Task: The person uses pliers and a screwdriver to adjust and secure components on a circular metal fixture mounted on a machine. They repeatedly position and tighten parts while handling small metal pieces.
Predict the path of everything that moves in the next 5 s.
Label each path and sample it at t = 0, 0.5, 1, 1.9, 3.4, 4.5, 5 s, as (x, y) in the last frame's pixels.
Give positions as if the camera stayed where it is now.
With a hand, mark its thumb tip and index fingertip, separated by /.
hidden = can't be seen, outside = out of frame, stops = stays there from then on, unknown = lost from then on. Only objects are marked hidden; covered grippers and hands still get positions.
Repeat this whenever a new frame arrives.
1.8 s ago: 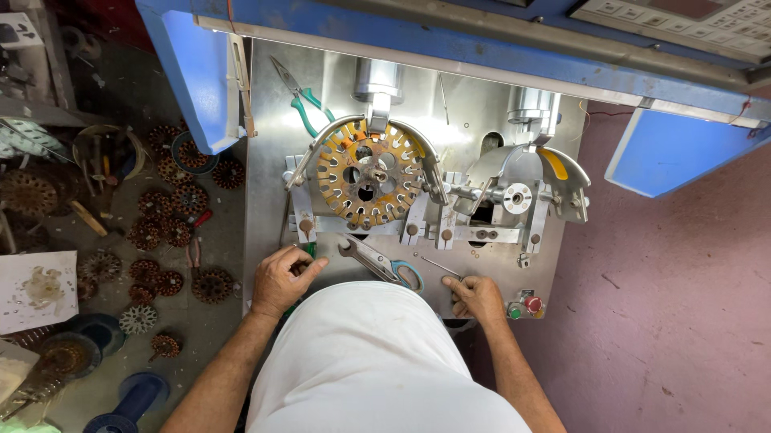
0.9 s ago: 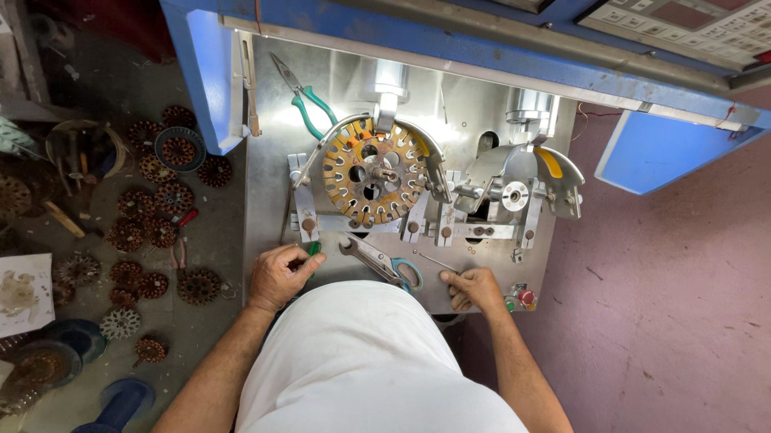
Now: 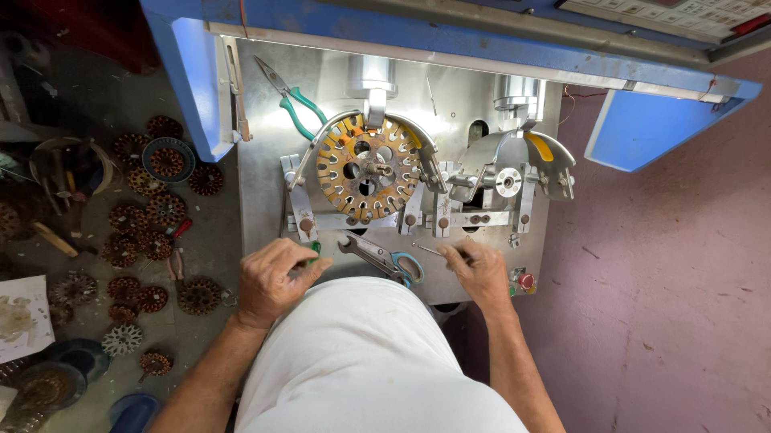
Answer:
green-handled screwdriver: (313, 249) (313, 249) (313, 249) (426, 219) (428, 144) (440, 140) (439, 162)
steel hex key: (436, 251) (422, 260) (428, 248) stops
left hand: (329, 264)/(308, 258) (307, 197)/(298, 186) (307, 189)/(297, 183) (311, 177)/(301, 171) (316, 171)/(306, 167) (318, 177)/(304, 158) (322, 183)/(307, 156)
right hand: (439, 249)/(447, 256) (417, 254)/(422, 249) (346, 285)/(341, 269) (429, 249)/(419, 227) (411, 172)/(414, 158) (427, 173)/(432, 159) (430, 179)/(431, 159)

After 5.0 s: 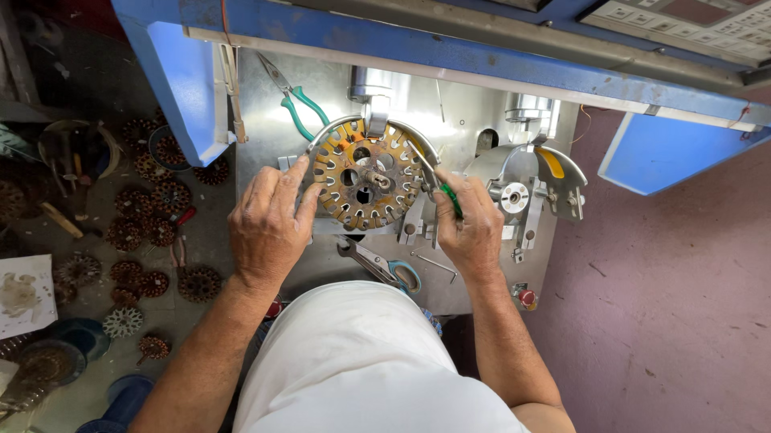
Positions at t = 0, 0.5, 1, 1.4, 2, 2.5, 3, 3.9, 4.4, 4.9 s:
green-handled screwdriver: (443, 186) (415, 187) (438, 201) (439, 210) (443, 201) (441, 197) (443, 196) (447, 200) (454, 205) (458, 201)
left hand: (319, 190)/(303, 161) (317, 191)/(300, 163) (316, 202)/(307, 181) (306, 252)/(299, 239) (318, 234)/(311, 219) (318, 235)/(312, 220) (316, 236)/(310, 220) (326, 237)/(319, 223) (327, 238)/(320, 224) (321, 227)/(313, 215)
right hand: (435, 192)/(438, 170) (411, 188)/(411, 169) (430, 204)/(433, 185) (431, 214)/(438, 195) (440, 205)/(440, 187) (437, 206)/(432, 194) (438, 209)/(435, 197) (442, 212)/(441, 201) (445, 210)/(459, 185) (448, 207)/(453, 191)

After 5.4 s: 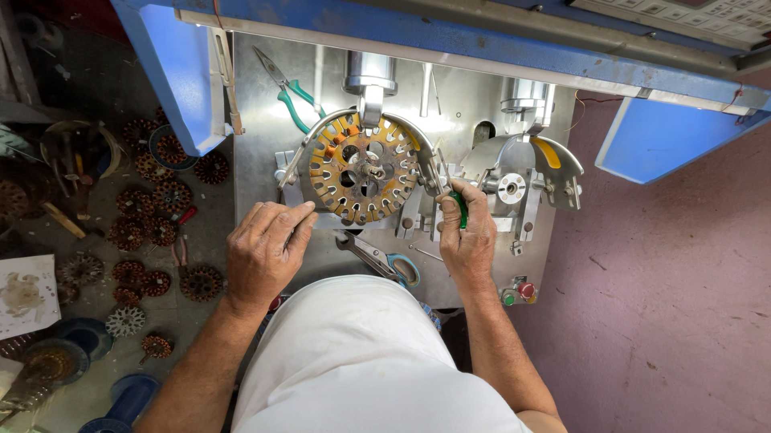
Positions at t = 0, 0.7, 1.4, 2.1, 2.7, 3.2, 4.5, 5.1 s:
left hand: (316, 218)/(308, 207) (316, 207)/(308, 192) stops

